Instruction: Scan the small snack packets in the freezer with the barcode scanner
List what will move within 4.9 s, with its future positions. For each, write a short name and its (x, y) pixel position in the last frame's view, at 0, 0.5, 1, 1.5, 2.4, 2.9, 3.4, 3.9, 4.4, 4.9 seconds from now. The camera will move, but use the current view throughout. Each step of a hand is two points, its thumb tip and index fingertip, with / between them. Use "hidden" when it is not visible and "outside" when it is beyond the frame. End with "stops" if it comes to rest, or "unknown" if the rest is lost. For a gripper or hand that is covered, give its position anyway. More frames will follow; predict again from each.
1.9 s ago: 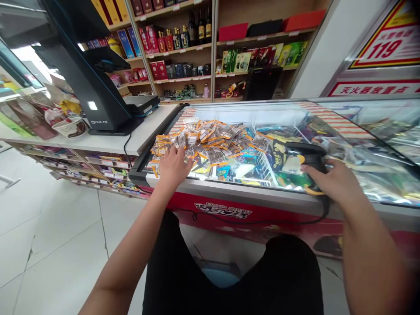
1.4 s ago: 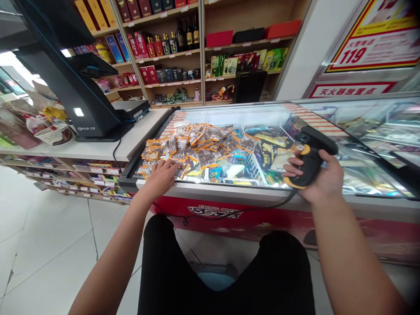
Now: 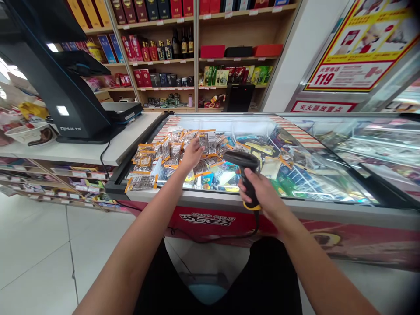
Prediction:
black and yellow barcode scanner: (247, 171) (231, 164) (303, 155) (345, 165) (306, 160) (292, 152) (275, 158) (313, 151) (319, 151) (326, 150)
orange-edged clear snack packet: (194, 141) (202, 140) (211, 143) (274, 159) (283, 160) hidden hidden hidden hidden hidden
orange-edged clear snack packet: hidden hidden hidden (237, 152) (242, 152) (247, 136) (239, 132) (249, 146) (274, 155) (274, 155)
right hand: (244, 166)/(239, 174) (228, 157)/(228, 167) (315, 151)/(298, 150) (339, 180)/(321, 174) (315, 154)/(294, 159) (298, 144)/(280, 153) (283, 154)/(266, 160) (325, 145)/(311, 147) (330, 150)/(322, 145) (338, 151)/(328, 144)

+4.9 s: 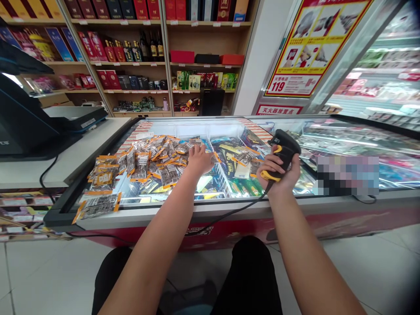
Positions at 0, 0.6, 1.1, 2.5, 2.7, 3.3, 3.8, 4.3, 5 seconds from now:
black and yellow barcode scanner: (283, 151) (252, 158) (247, 161) (266, 153) (265, 153) (261, 154) (245, 163) (258, 157) (261, 155)
orange-edged clear snack packet: (196, 144) (201, 138) (212, 143) (241, 162) (241, 162) hidden hidden hidden hidden
orange-edged clear snack packet: hidden hidden hidden hidden (190, 150) (216, 151) (210, 139) (220, 154) hidden
left hand: (212, 163)/(212, 156) (212, 139)/(202, 138) (214, 148)/(211, 140) (229, 163)/(227, 153) (208, 157)/(205, 151) (217, 157)/(216, 150) (206, 142)/(204, 135) (218, 157)/(215, 145) (217, 156)/(206, 146)
right hand: (292, 152)/(284, 146) (258, 152)/(245, 158) (252, 157)/(241, 164) (272, 148)/(260, 152) (272, 148)/(259, 153) (268, 150)/(255, 155) (250, 157)/(240, 166) (262, 151)/(251, 159) (267, 150)/(254, 156)

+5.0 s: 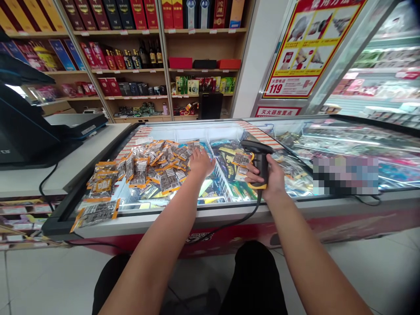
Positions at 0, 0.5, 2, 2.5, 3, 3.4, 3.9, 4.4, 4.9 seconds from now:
black and yellow barcode scanner: (260, 158) (258, 158) (254, 161) (254, 161) (254, 161) (247, 151) (237, 147) (232, 152) (233, 151)
orange-edged clear snack packet: (196, 151) (216, 161) (216, 156) (239, 161) hidden hidden hidden hidden hidden
orange-edged clear snack packet: hidden hidden hidden hidden (192, 152) (206, 160) (201, 133) (197, 138) (200, 139)
left hand: (216, 159)/(206, 150) (218, 162)/(215, 160) (216, 160)/(213, 151) (235, 172)/(240, 163) (204, 160)/(207, 157) (210, 162)/(207, 157) (204, 138)/(200, 141) (198, 142)/(197, 143) (199, 144)/(198, 142)
right hand: (265, 153)/(253, 159) (264, 153)/(253, 161) (258, 155)/(246, 162) (258, 154)/(248, 162) (258, 155)/(248, 162) (249, 142)/(242, 151) (239, 140)/(232, 150) (234, 147)/(228, 157) (237, 145)/(231, 155)

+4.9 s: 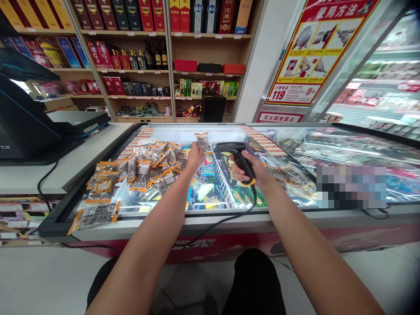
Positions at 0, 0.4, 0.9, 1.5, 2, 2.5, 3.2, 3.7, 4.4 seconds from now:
black and yellow barcode scanner: (238, 157) (285, 144) (293, 147) (290, 146) (286, 144) (246, 151) (240, 154) (253, 147) (252, 147)
orange-edged clear snack packet: (203, 143) (207, 153) (234, 161) hidden hidden hidden hidden hidden hidden
orange-edged clear snack packet: hidden hidden hidden (178, 154) (183, 156) (194, 152) (209, 148) (213, 159) hidden
left hand: (202, 147)/(201, 146) (209, 160)/(209, 150) (228, 169)/(234, 158) (192, 170)/(192, 164) (202, 166)/(203, 158) unknown
right hand: (242, 151)/(235, 160) (297, 145)/(288, 141) (305, 152)/(298, 145) (301, 149)/(296, 141) (294, 144)/(288, 138) (250, 146)/(241, 153) (244, 148)/(233, 157) (257, 141)/(244, 148) (257, 142)/(244, 147)

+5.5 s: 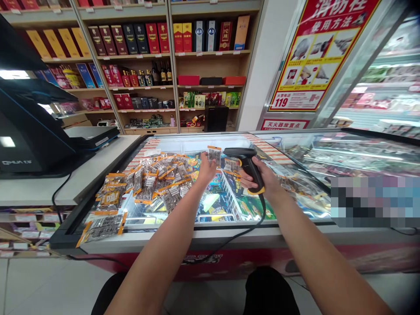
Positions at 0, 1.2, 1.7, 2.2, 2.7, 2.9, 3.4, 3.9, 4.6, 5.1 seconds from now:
orange-edged clear snack packet: (213, 157) (229, 172) hidden hidden hidden hidden hidden hidden hidden hidden
orange-edged clear snack packet: hidden hidden (180, 160) (184, 160) (207, 156) (210, 152) (214, 157) (217, 169) hidden hidden
orange-edged clear snack packet: hidden hidden hidden hidden hidden hidden hidden hidden (182, 170) (213, 158)
left hand: (214, 160)/(209, 154) (232, 177)/(233, 174) (193, 166)/(189, 163) (196, 165)/(194, 162) (205, 162)/(205, 155) (210, 158)/(209, 154) (214, 161)/(211, 154) (216, 172)/(218, 170) (200, 179)/(197, 175) (212, 162)/(212, 156)
right hand: (251, 157)/(239, 166) (258, 153)/(246, 160) (257, 154)/(244, 161) (255, 156)/(242, 163) (250, 159)/(242, 171) (250, 159)/(240, 169) (250, 159)/(238, 169) (255, 155)/(242, 162) (254, 155)/(241, 162) (250, 158)/(238, 166)

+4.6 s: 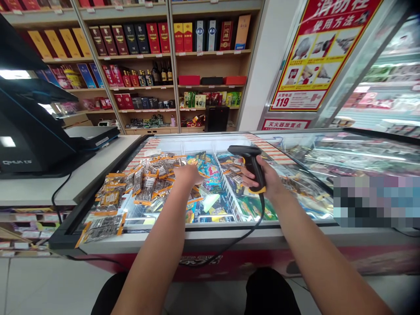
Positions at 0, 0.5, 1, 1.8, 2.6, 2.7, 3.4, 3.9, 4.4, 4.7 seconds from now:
black and yellow barcode scanner: (251, 163) (247, 165) (246, 166) (249, 163) (246, 164) (245, 164) (241, 170) (247, 165) stops
orange-edged clear snack packet: (182, 171) (214, 158) (214, 160) (218, 169) hidden hidden hidden hidden hidden hidden
orange-edged clear snack packet: hidden hidden hidden hidden (203, 178) (203, 176) (208, 164) (211, 172) (223, 173) (233, 173)
left hand: (200, 179)/(197, 175) (213, 162)/(212, 156) (213, 165)/(213, 158) (218, 178)/(216, 171) (201, 186)/(201, 176) (201, 186)/(202, 171) (206, 166)/(204, 159) (206, 172)/(210, 164) (220, 187)/(230, 183) (227, 185)/(238, 179)
right hand: (254, 155)/(242, 163) (251, 158)/(239, 167) (251, 159)/(239, 169) (252, 156)/(241, 165) (248, 158)/(243, 170) (248, 158)/(244, 171) (244, 163)/(238, 175) (250, 158)/(240, 168) (250, 157)/(243, 169) (251, 157)/(245, 170)

